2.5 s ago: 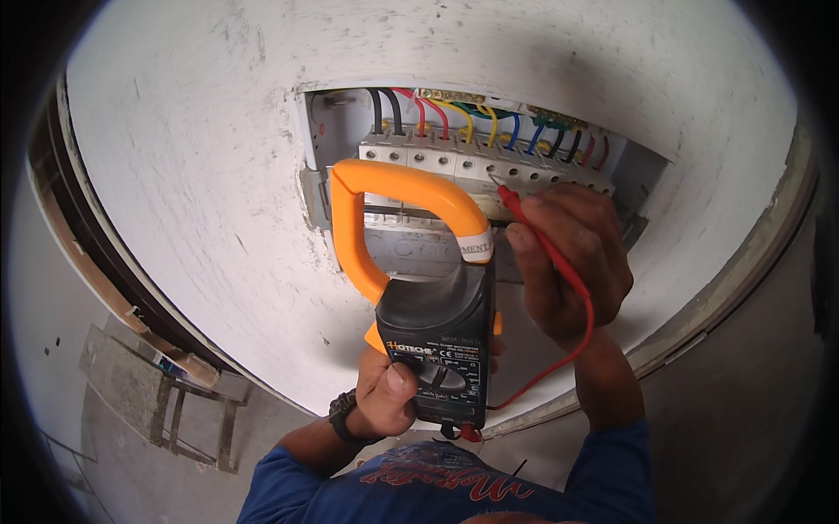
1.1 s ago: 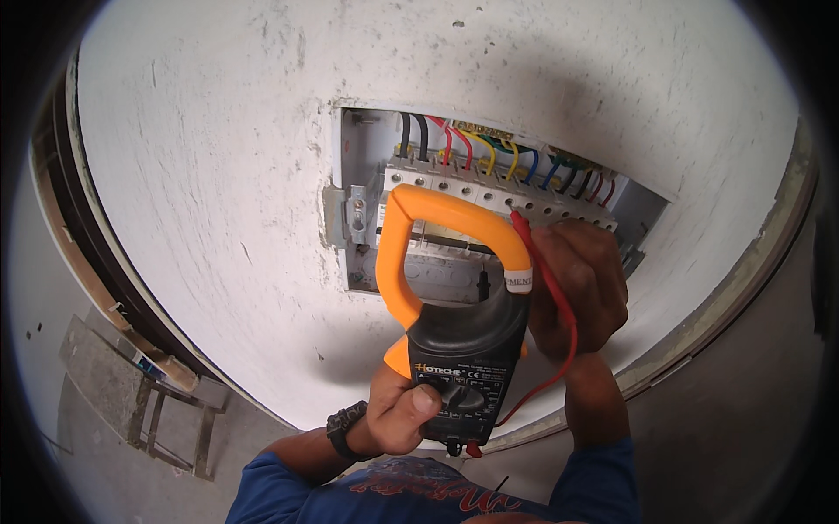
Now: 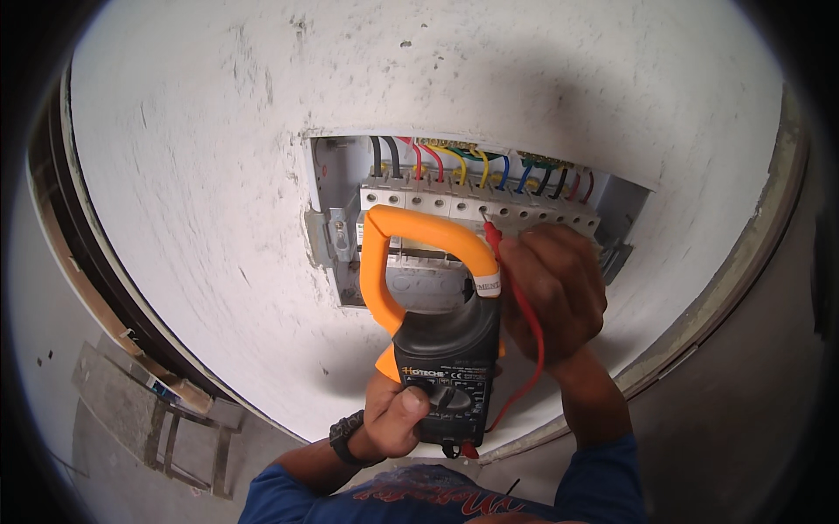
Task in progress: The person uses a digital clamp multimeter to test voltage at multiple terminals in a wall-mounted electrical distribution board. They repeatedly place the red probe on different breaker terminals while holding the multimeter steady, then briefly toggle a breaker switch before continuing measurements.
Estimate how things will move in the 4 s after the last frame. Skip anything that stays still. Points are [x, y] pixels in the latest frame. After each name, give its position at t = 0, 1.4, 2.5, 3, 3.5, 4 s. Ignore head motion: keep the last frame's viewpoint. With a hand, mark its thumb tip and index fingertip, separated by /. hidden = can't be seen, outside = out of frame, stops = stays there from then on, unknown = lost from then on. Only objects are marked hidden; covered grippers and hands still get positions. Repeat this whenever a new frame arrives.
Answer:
black and orange clamp multimeter: [443, 346] [415, 359] [448, 348] [457, 343] [455, 343] [469, 360]
red test probe: [499, 248] [520, 253] [522, 246] [522, 245] [527, 249] [546, 250]
left hand: [419, 394]/[464, 330] [384, 407]/[442, 347] [426, 401]/[467, 332] [435, 402]/[478, 333] [436, 396]/[473, 331] [448, 411]/[493, 353]
right hand: [480, 261]/[505, 242] [506, 268]/[532, 257] [498, 252]/[528, 239] [498, 255]/[530, 243] [507, 257]/[535, 244] [525, 258]/[554, 246]

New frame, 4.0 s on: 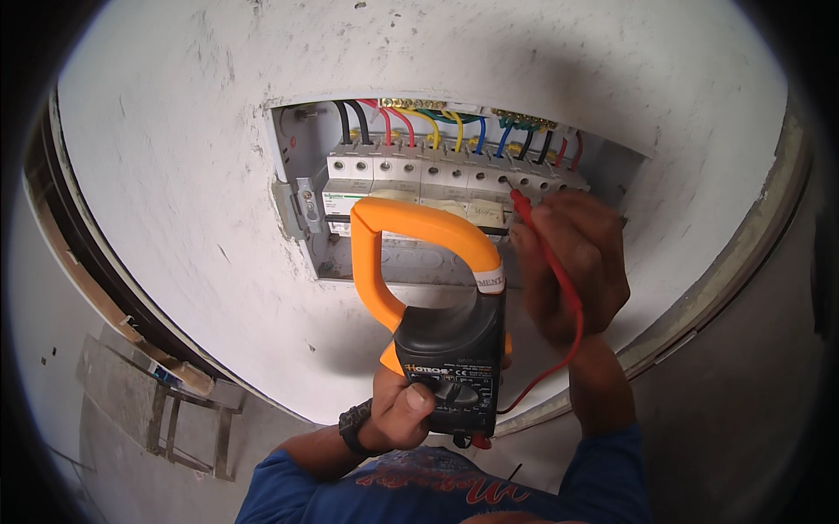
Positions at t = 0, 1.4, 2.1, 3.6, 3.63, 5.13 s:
black and orange clamp multimeter: [448, 335] [466, 318] [455, 353] [298, 389] [298, 390] [339, 385]
red test probe: [530, 219] [529, 216] [579, 261] [385, 281] [396, 290] [535, 300]
black test probe: hidden hidden hidden [331, 348] [332, 349] [378, 349]
left hand: [421, 389]/[477, 329] [434, 372]/[479, 304] [429, 408]/[483, 343] [268, 420]/[321, 372] [269, 421]/[321, 372] [309, 421]/[360, 370]
right hand: [508, 227]/[536, 213] [509, 224]/[533, 209] [566, 268]/[585, 253] [400, 245]/[391, 236] [409, 246]/[402, 238] [526, 241]/[549, 224]

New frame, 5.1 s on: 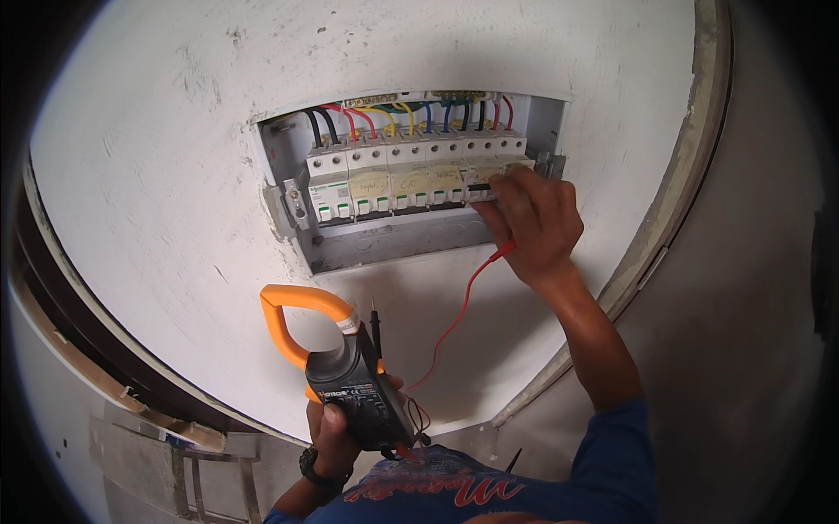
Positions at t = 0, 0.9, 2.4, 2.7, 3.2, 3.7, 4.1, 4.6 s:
black and orange clamp multimeter: [349, 375] [364, 365] [251, 248] [252, 250] [249, 243] [240, 230] [248, 227] [253, 235]
red test probe: [505, 250] [524, 250] [371, 197] [352, 188] [349, 179] [347, 176] [352, 183] [367, 190]
black test probe: [376, 331] [392, 324] [302, 185] [302, 188] [304, 191] [301, 185] stops
left hand: [329, 412]/[364, 360] [345, 407]/[377, 354] [189, 284]/[286, 235] [190, 282]/[287, 238] [187, 272]/[280, 234] [179, 258]/[275, 220] [189, 252]/[279, 214] [194, 258]/[288, 221]
right hand: [483, 203]/[498, 180] [500, 204]/[513, 189] [358, 243]/[364, 206] [351, 233]/[344, 196] [344, 218]/[343, 189] [338, 214]/[340, 188] [338, 204]/[348, 187] [356, 216]/[365, 192]

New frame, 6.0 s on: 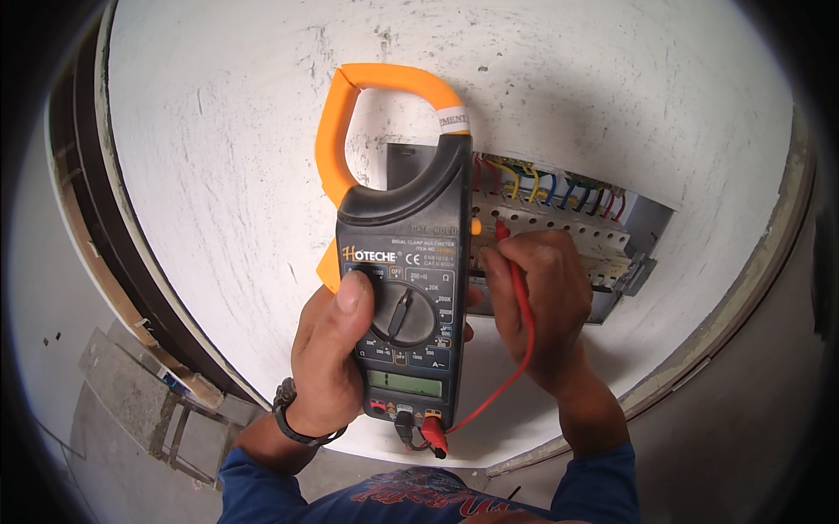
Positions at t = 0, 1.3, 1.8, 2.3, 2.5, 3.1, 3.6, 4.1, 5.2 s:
black and orange clamp multimeter: [404, 252] [415, 242] [388, 258] [358, 231] [445, 314] outside outside outside outside
red test probe: [505, 238] [511, 240] [505, 262] [508, 433] [483, 475] outside outside outside hidden
black test probe: hidden hidden [461, 243] [427, 264] [490, 379] outside outside [70, 445] outside
left hand: [336, 263]/[428, 247] [332, 250]/[434, 236] [300, 256]/[414, 245] [336, 277]/[413, 245] [445, 357]/[524, 334] outside outside unknown
right hand: [488, 254]/[505, 247] [494, 249]/[509, 242] [475, 253]/[501, 253] [504, 387]/[539, 391] [482, 451]/[507, 447] outside outside outside unknown

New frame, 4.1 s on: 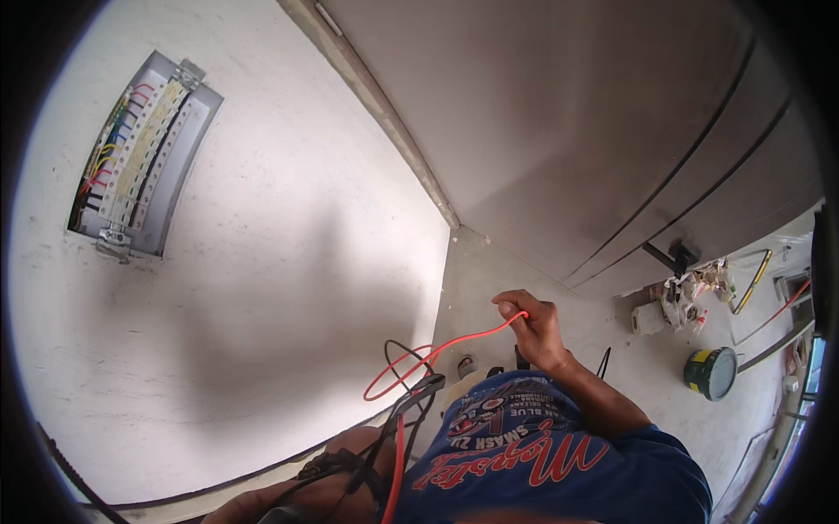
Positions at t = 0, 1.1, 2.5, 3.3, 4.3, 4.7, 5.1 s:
black and orange clamp multimeter: [315, 508] [349, 284] [450, 522] [339, 403] [181, 382] [121, 335] [109, 306]
red test probe: [519, 316] [614, 411] [545, 430] [410, 390] [213, 291] [148, 186] [126, 190]
black test probe: hidden [386, 274] [322, 454] [338, 322] [181, 305] [120, 260] [126, 227]
left hand: outside [305, 316]/[360, 270] outside [294, 477]/[325, 385] [169, 442]/[176, 352] [115, 414]/[116, 303] [104, 384]/[110, 281]
right hand: [501, 308]/[497, 301] [612, 408]/[608, 328] [465, 464]/[459, 409] [366, 387]/[304, 375] [224, 340]/[180, 285] [196, 254]/[150, 196] [149, 210]/[123, 187]

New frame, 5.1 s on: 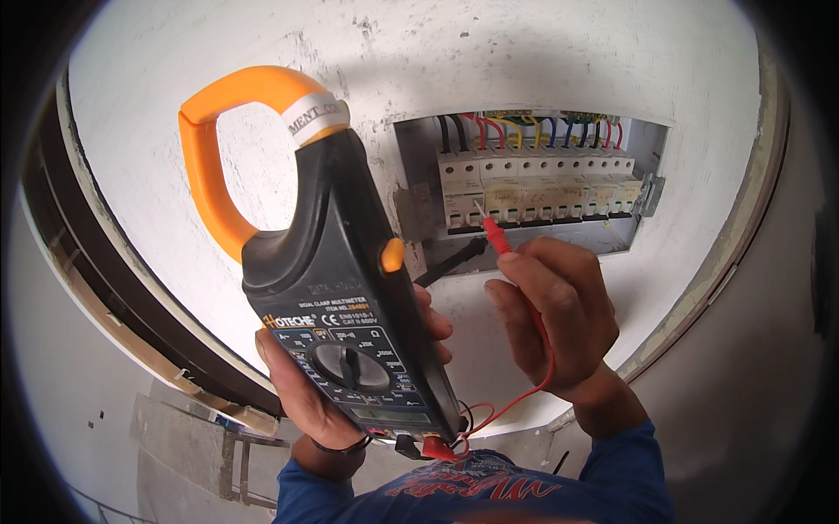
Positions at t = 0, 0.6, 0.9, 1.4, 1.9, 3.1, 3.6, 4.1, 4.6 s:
black and orange clamp multimeter: [334, 288] [341, 364] [334, 375] [343, 385] [336, 285] [372, 262] [377, 247] [384, 247] [382, 243]
red test probe: [498, 241] [485, 275] [440, 309] [401, 323] [500, 218] [479, 191] stops
black test probe: [448, 265] [439, 335] [417, 364] [409, 302] [401, 231] [444, 194] [447, 190] stops
left hand: [238, 326]/[367, 269] [262, 380]/[368, 341] [265, 382]/[357, 355] [260, 384]/[351, 356] [250, 303]/[374, 279] [265, 291]/[402, 254] [273, 280]/[407, 245] [271, 282]/[401, 232] [269, 279]/[404, 235]
right hand: [483, 287]/[504, 255] [454, 338]/[459, 296] [421, 360]/[418, 326] [409, 354]/[387, 337] [476, 291]/[498, 228] [463, 252]/[477, 196] [458, 245]/[474, 190] [460, 238]/[474, 193] [461, 236]/[475, 195]

